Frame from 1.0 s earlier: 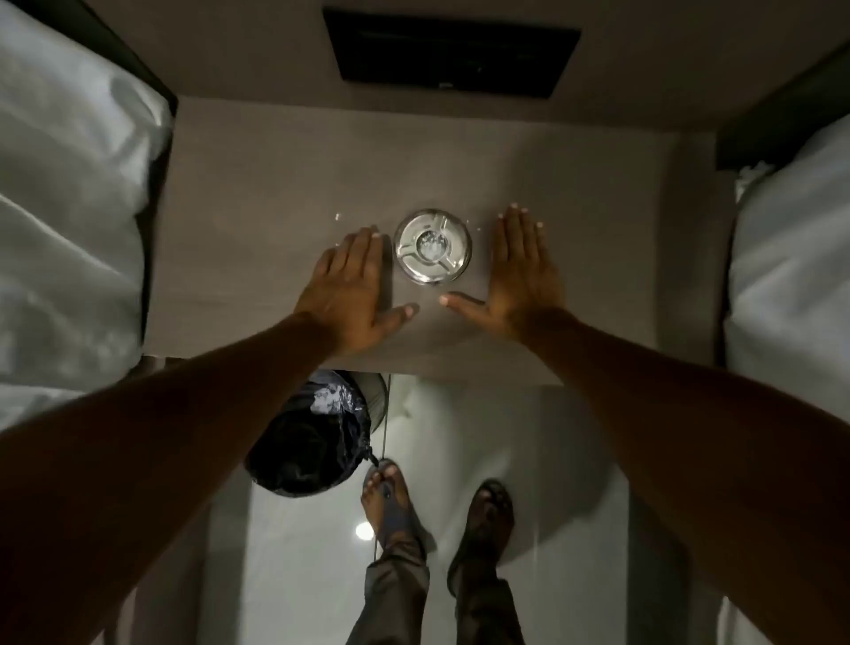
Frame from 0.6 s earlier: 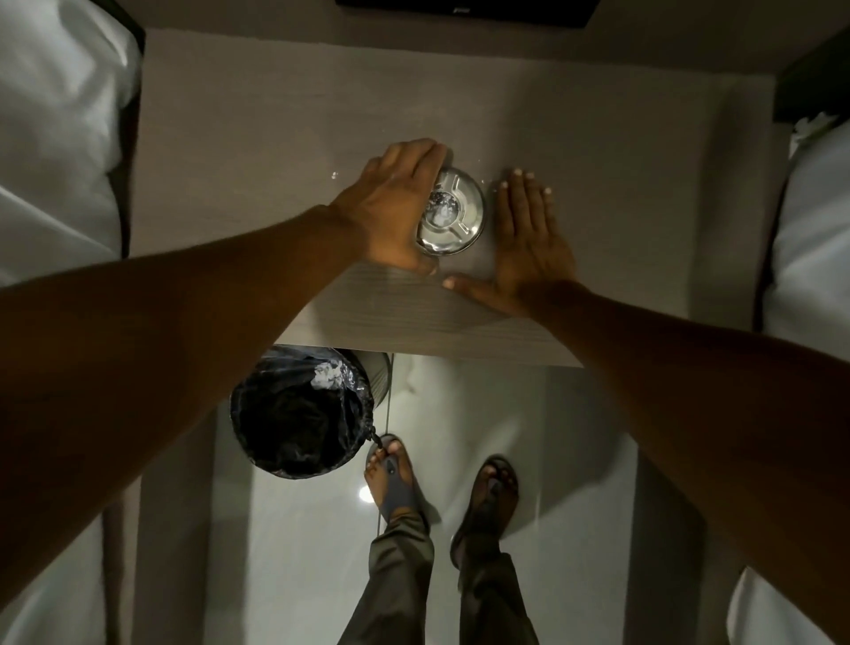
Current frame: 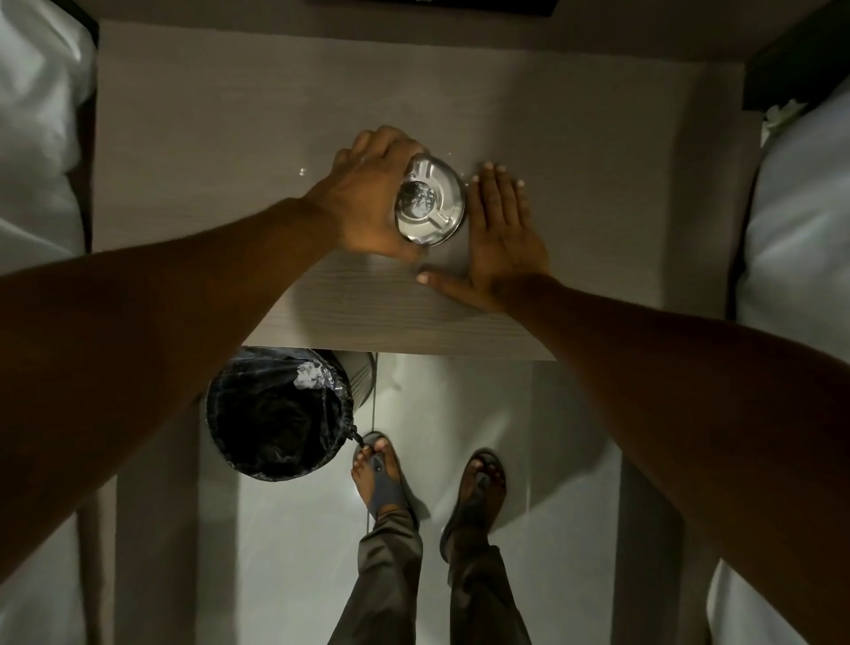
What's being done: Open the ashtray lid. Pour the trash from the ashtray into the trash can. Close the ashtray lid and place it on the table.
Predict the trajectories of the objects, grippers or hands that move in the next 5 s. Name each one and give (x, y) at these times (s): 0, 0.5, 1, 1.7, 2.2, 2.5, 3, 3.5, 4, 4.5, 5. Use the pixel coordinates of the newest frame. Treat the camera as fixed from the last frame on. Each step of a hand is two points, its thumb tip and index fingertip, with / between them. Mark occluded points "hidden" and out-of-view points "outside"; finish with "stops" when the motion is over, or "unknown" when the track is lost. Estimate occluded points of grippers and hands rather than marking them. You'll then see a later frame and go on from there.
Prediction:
ring-shaped steel ashtray lid: (420, 201) (323, 222) stops
round steel ashtray bowl: (425, 203) (425, 203) (420, 202) (310, 414) (279, 395) (294, 394) (283, 411) (280, 406) (283, 406) (283, 407) (294, 402)
left hand: (418, 259)/(420, 156) (345, 276)/(318, 178) (389, 243)/(389, 224) (293, 457)/(297, 454) (255, 423)/(289, 409) (271, 419)/(306, 405) (265, 433)/(296, 421) (259, 428)/(291, 414) (260, 428)/(291, 415) (254, 429)/(293, 420) (259, 424)/(290, 410)
right hand: (418, 272)/(482, 182) (419, 273)/(482, 182) (420, 270)/(480, 181) (422, 272)/(480, 179) (421, 270)/(481, 177) (424, 268)/(485, 178) (282, 416)/(282, 407) (278, 419)/(282, 395) (269, 415)/(277, 384) (283, 342)/(296, 307) (427, 240)/(492, 171)

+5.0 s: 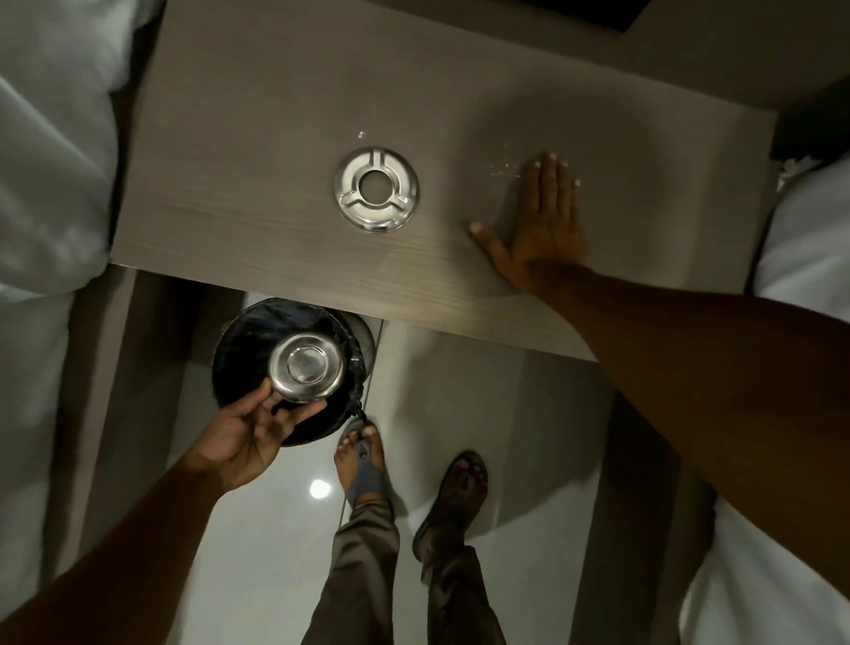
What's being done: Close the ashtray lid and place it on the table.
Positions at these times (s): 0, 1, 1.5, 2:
ring-shaped steel ashtray lid: (376, 189) (376, 189) (379, 186) (498, 152)
round steel ashtray bowl: (307, 367) (479, 160) (487, 166) (487, 166)
left hand: (270, 383)/(302, 375) (471, 196)/(450, 191) (426, 223)/(370, 142) (533, 203)/(486, 108)

